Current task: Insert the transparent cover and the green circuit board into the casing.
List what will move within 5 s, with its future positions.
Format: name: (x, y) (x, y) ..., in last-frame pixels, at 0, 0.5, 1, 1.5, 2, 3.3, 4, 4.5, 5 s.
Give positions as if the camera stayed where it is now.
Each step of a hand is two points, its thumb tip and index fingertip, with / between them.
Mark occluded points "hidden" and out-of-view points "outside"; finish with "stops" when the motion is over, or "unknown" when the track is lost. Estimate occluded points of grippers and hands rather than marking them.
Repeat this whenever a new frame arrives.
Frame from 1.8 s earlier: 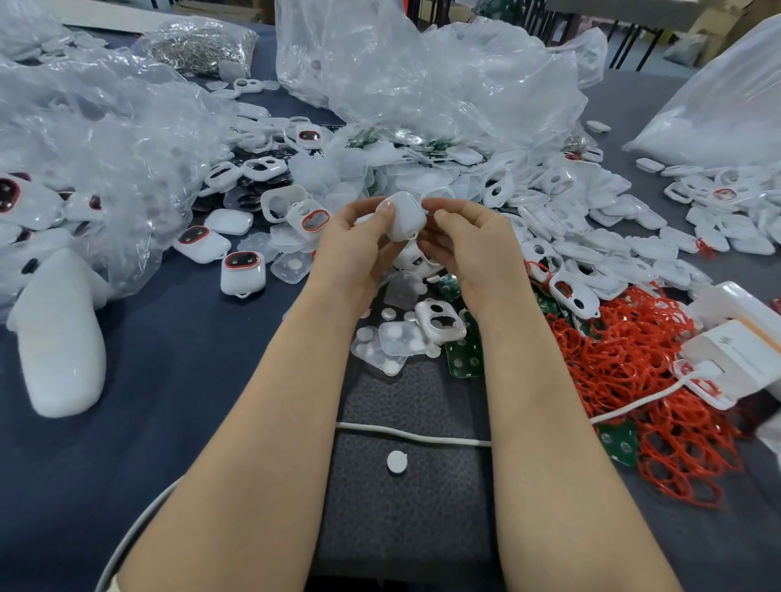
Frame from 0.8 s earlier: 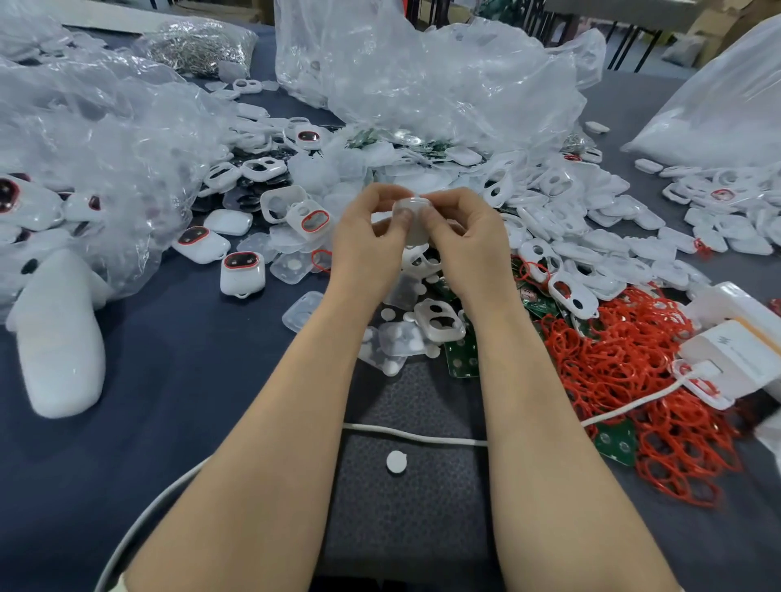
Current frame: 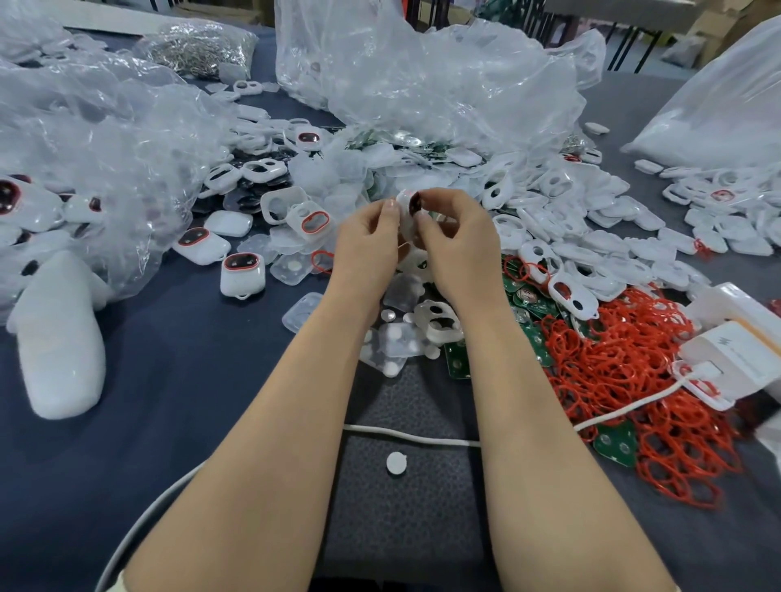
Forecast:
assembled white casing with red-rimmed black face: (408, 214) (419, 218) (414, 229) (411, 217) (414, 213) (411, 212) (415, 212) (419, 214) (412, 212)
white plastic casing shell: hidden hidden hidden hidden hidden hidden hidden (397, 236) (410, 224)
left hand: (390, 204)/(415, 218) (406, 214)/(417, 210) (399, 222)/(412, 224) (402, 209)/(404, 206) (408, 211)/(404, 205) (392, 207)/(399, 199) stops
right hand: (419, 213)/(418, 194) (418, 213)/(413, 204) (409, 225)/(409, 225) (418, 212)/(418, 213) (420, 213)/(412, 208) (410, 230)/(412, 229) (409, 212)/(408, 208) (415, 221)/(410, 219) (406, 217)/(405, 222)

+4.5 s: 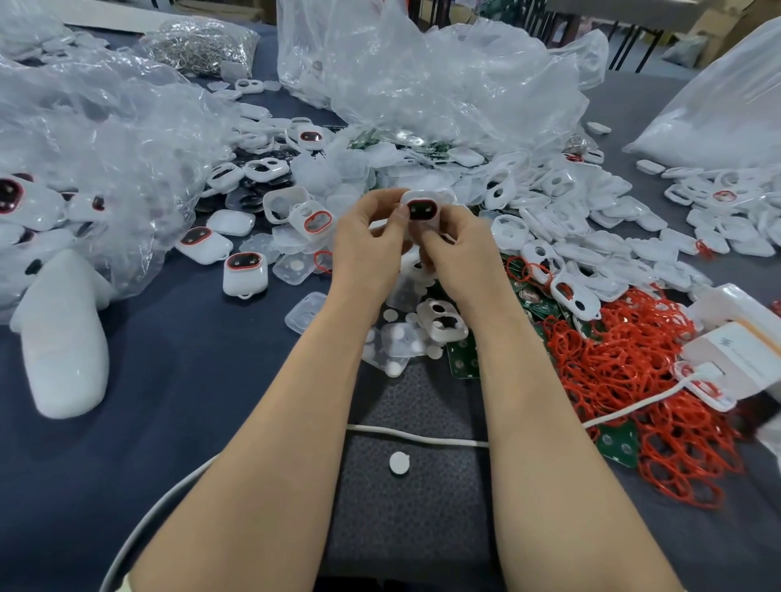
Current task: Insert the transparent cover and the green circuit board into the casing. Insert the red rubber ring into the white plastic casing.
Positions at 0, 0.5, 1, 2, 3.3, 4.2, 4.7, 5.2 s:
assembled white casing with red-rimmed black face: (421, 214) (414, 212) (359, 166) (111, 188) stops
white plastic casing shell: (399, 236) (412, 224) hidden hidden hidden hidden (424, 220) (421, 219)
left hand: (401, 209)/(407, 199) (396, 209)/(406, 197) (332, 154)/(341, 145) (145, 140)/(160, 138) (493, 218)/(485, 213) (418, 211)/(416, 210) (409, 208)/(415, 207) (422, 210)/(418, 215)
right hand: (417, 221)/(412, 219) (409, 217)/(407, 222) (353, 167)/(357, 172) (276, 121)/(262, 116) (529, 262)/(552, 254) (439, 211)/(439, 211) (444, 217)/(442, 215) (439, 220)/(437, 220)

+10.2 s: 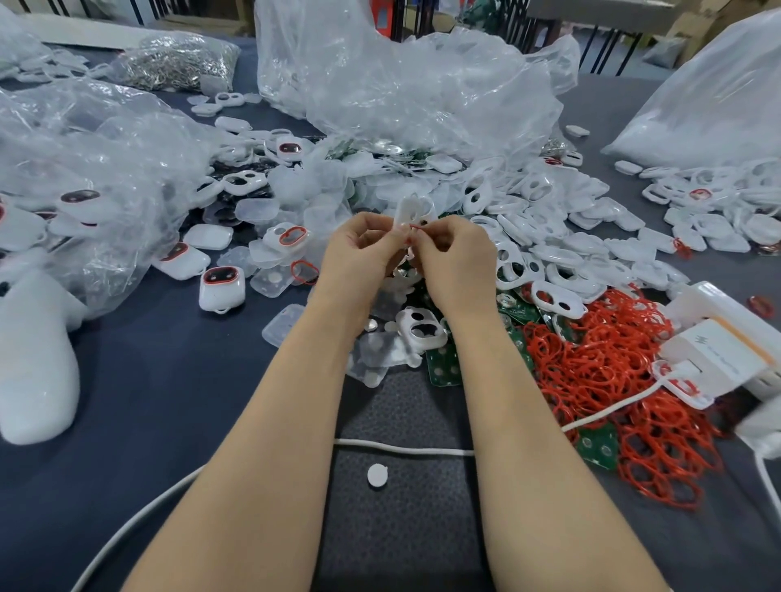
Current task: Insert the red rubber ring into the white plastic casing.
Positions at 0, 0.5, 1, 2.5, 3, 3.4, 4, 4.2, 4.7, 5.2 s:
left hand: (405, 229)/(403, 231) (398, 221)/(404, 225) (426, 230)/(419, 232) (419, 227)/(413, 235) (403, 215)/(403, 216) (400, 220)/(403, 221) (391, 226)/(399, 219) (391, 226)/(400, 219) (396, 224)/(397, 222) (391, 221)/(397, 213)
right hand: (415, 227)/(416, 231) (426, 223)/(419, 230) (429, 229)/(422, 237) (430, 232)/(426, 237) (429, 214)/(427, 227) (426, 216)/(424, 230) (424, 220)/(422, 232) (421, 220)/(423, 231) (422, 222)/(421, 236) (422, 216)/(420, 221)

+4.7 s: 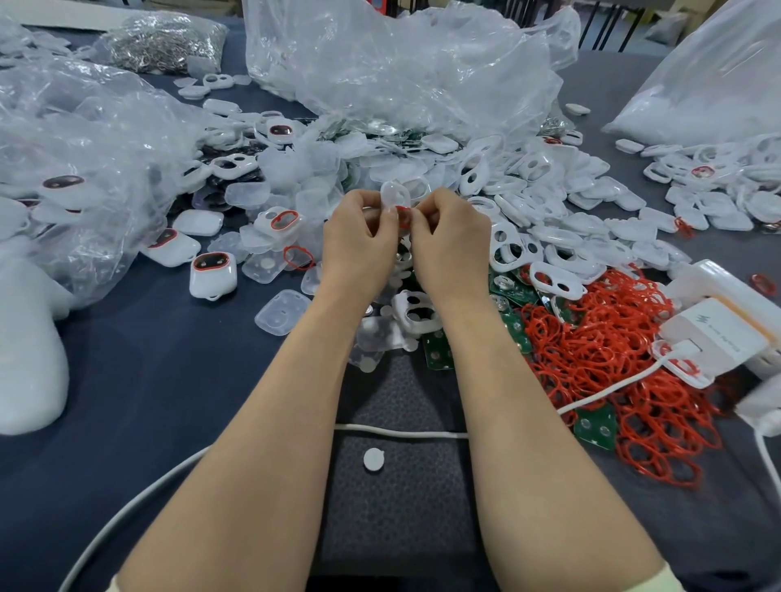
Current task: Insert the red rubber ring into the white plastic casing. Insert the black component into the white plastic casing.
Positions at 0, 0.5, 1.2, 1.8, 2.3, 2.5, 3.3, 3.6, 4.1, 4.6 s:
white plastic casing shell: (398, 203) (401, 195) (403, 190) (242, 167) (98, 171) (132, 165) (408, 216) (407, 218) (395, 206) (402, 205)
red rubber ring: (403, 217) (402, 204) (401, 205) (248, 163) (99, 163) (130, 158) (404, 206) (404, 207) hidden hidden
black oval component: hidden hidden hidden hidden hidden hidden (455, 187) (435, 183) (417, 193) (400, 203)
left hand: (390, 206)/(391, 204) (385, 202)/(390, 194) (384, 197)/(393, 187) (242, 158)/(230, 154) (82, 163)/(87, 152) (118, 160)/(130, 155) (390, 204)/(409, 208) (387, 204)/(398, 203) (392, 204)/(404, 199) (393, 207)/(409, 194)
right hand: (417, 204)/(416, 218) (417, 197)/(415, 202) (410, 196)/(412, 192) (309, 182)/(296, 164) (228, 199)/(213, 196) (212, 182)/(208, 177) (451, 196)/(458, 180) (440, 186)/(437, 175) (402, 207)/(397, 198) (417, 198)/(410, 192)

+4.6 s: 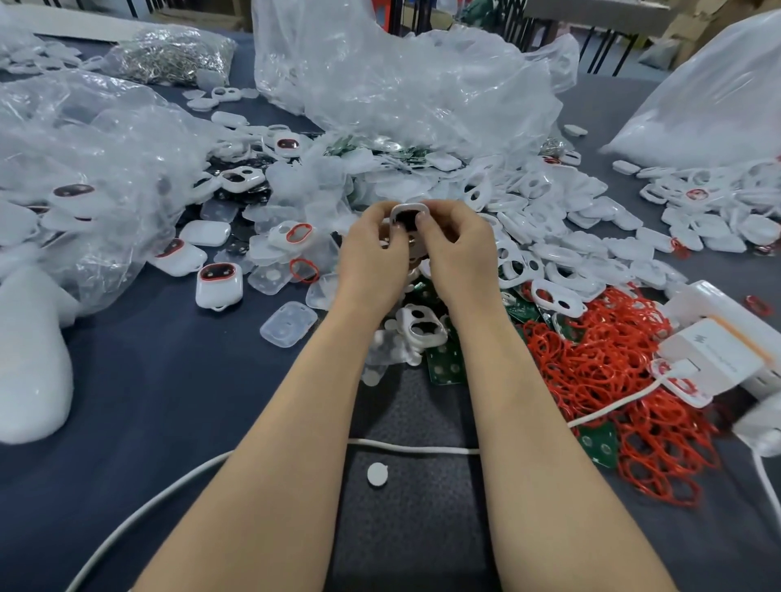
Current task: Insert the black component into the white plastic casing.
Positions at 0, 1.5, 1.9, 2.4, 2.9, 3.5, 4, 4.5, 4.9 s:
white plastic casing shell: (408, 221) (391, 219) (419, 218) (413, 221) (413, 219) (417, 218) (415, 221) (421, 211) (411, 200)
black oval component: (406, 219) (388, 213) (422, 204) (414, 203) (414, 201) (418, 200) (416, 203) (423, 193) (393, 200)
left hand: (399, 223)/(415, 211) (380, 207)/(392, 202) (391, 208)/(394, 195) (397, 206)/(406, 206) (398, 206)/(404, 203) (399, 205)/(402, 202) (397, 209)/(400, 207) (400, 199)/(415, 189) (418, 194)/(423, 218)
right hand: (423, 214)/(416, 208) (409, 208)/(411, 209) (432, 213)/(416, 213) (424, 209)/(411, 210) (426, 206)/(418, 210) (431, 203)/(419, 207) (424, 209)/(420, 208) (437, 196)/(422, 196) (407, 206)/(408, 215)

